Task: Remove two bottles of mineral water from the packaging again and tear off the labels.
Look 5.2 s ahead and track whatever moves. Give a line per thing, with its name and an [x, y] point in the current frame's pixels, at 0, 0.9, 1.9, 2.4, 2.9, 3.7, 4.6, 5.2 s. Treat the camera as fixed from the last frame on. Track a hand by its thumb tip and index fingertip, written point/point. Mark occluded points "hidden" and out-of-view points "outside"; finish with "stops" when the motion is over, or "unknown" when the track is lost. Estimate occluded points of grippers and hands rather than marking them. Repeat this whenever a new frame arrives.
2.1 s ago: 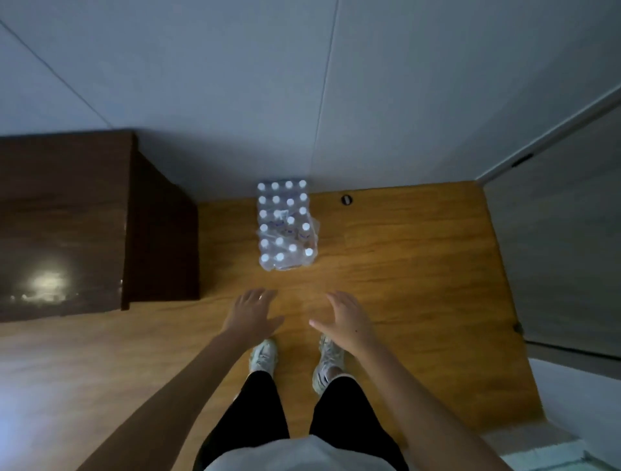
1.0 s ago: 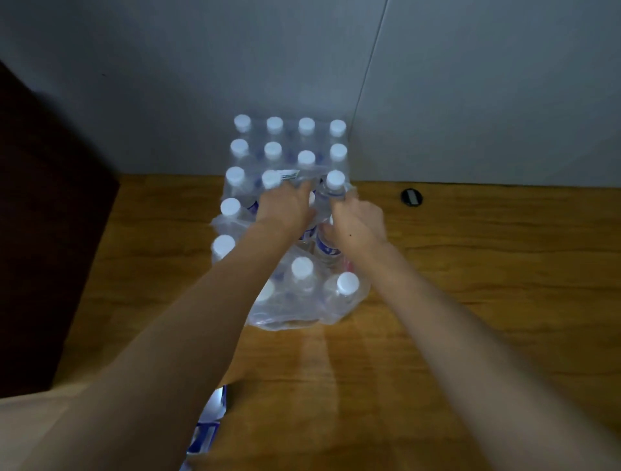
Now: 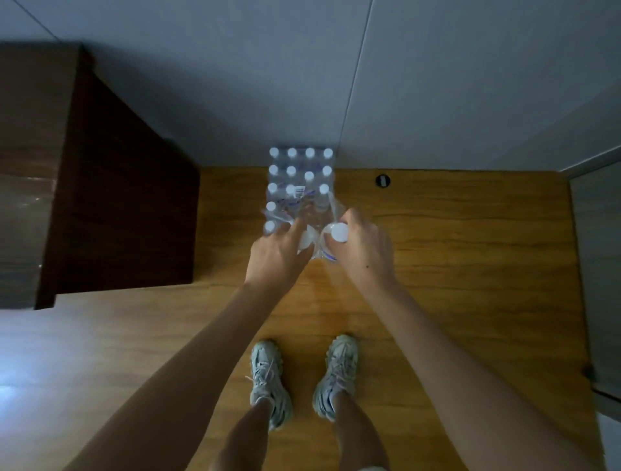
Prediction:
clear water bottle with white cap: [306, 241] [302, 279] [298, 281] [290, 298] [289, 302] [283, 298] [279, 301] [282, 305]
clear water bottle with white cap: [335, 242] [316, 281] [313, 292] [306, 300] stops
blue bottle label: hidden hidden [301, 284] [291, 296] [288, 295] [283, 295] stops
blue bottle label: [330, 255] hidden [311, 294] hidden hidden [301, 309] stops
left hand: [309, 244]/[302, 225] [304, 279]/[299, 273] [306, 285]/[302, 266] [298, 294]/[292, 273] [287, 304]/[285, 281] [291, 304]/[283, 283] [286, 307]/[281, 284] [286, 310]/[284, 289]
right hand: [325, 228]/[343, 220] [311, 279]/[318, 274] [306, 287]/[316, 278] [289, 302]/[292, 278] [284, 307]/[289, 284] [293, 291]/[290, 288] [296, 288]/[294, 291] [296, 278]/[306, 274]

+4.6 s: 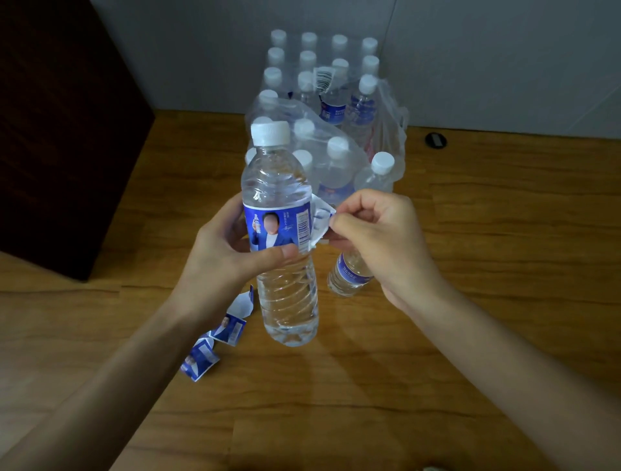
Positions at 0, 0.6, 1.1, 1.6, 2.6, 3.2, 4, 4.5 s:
clear water bottle with white cap: [281, 241] [295, 249] [294, 243] [325, 229] [355, 226] [346, 223] [362, 231] [349, 247]
blue bottle label: [281, 228] [289, 236] [288, 231] [321, 217] [325, 237] [327, 246] [249, 258] [244, 265]
left hand: [302, 257]/[288, 195] [305, 267]/[298, 206] [304, 259]/[297, 201] [340, 246]/[316, 184] [324, 259]/[321, 232] [328, 244]/[324, 255] [247, 258]/[255, 243] [300, 260]/[287, 209]
right hand: [329, 222]/[327, 223] [328, 197]/[360, 177] [321, 229]/[312, 212] [288, 263]/[323, 193] [309, 243]/[351, 188] [311, 254]/[348, 186] [325, 256]/[362, 187] [312, 274]/[346, 200]

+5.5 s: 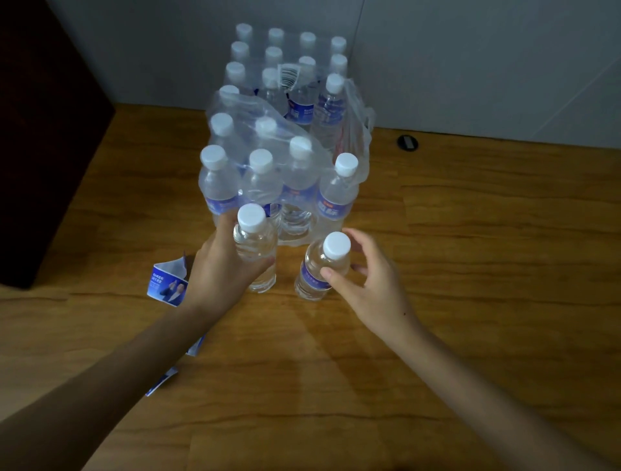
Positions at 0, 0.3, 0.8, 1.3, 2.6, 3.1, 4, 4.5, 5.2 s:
clear water bottle with white cap: [322, 267] [320, 266] [333, 263] [322, 274] [335, 280] [289, 242] [290, 250] [300, 258] [305, 265]
blue bottle label: [315, 278] [315, 275] [333, 265] [323, 269] [337, 260] [289, 233] [288, 238] [299, 238] [305, 247]
left hand: [275, 256]/[250, 210] [274, 261]/[247, 215] [296, 278]/[275, 221] [338, 308]/[319, 237] [354, 318]/[341, 254] [323, 278]/[278, 218] [318, 281]/[279, 227] [326, 288]/[300, 231] [331, 297]/[307, 235]
right hand: [321, 269]/[338, 228] [312, 254]/[319, 240] [332, 216]/[339, 209] [316, 196]/[322, 191] [332, 196]/[322, 189] [319, 233]/[321, 229] [336, 228]/[331, 233] [330, 229]/[362, 212] [332, 240]/[318, 229]

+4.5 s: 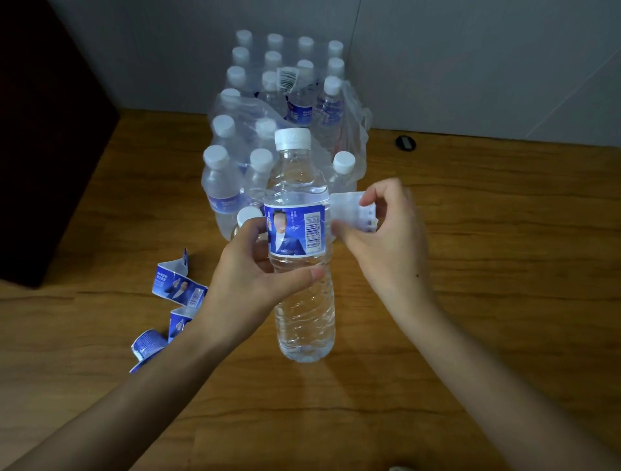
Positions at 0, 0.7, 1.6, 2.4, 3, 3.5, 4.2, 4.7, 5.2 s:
clear water bottle with white cap: [300, 249] [304, 255] [331, 240] [338, 244] [329, 241] [366, 222] [328, 241] [302, 246] [304, 250]
blue bottle label: [298, 230] [304, 238] [330, 224] [314, 233] [303, 227] [261, 278] [228, 351] stops
left hand: [324, 277]/[300, 224] [329, 284]/[306, 227] [298, 235]/[284, 159] [316, 254]/[309, 243] [305, 230]/[312, 237] [282, 276]/[278, 276] [258, 270]/[232, 209] [278, 255]/[257, 208] [283, 257]/[265, 218]
right hand: [328, 223]/[359, 205] [330, 233]/[317, 222] [313, 268]/[317, 207] [310, 270]/[323, 211] [304, 271]/[323, 196] [336, 245]/[372, 169] [304, 269]/[338, 205] [279, 261]/[311, 225] [281, 260]/[298, 225]

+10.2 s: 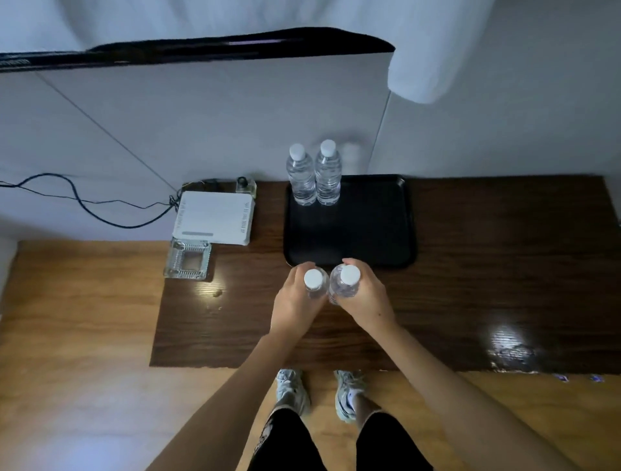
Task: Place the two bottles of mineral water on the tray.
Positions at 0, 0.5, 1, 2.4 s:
clear water bottle with white cap: [315, 285] [309, 283] [300, 254] [299, 194]
clear water bottle with white cap: [344, 282] [343, 291] [337, 260] [328, 197]
left hand: [333, 287]/[320, 271] [326, 297]/[307, 265] [318, 266]/[299, 238] [315, 201]/[295, 181]
right hand: [330, 293]/[344, 262] [326, 307]/[349, 272] [319, 274]/[339, 243] [309, 204]/[331, 185]

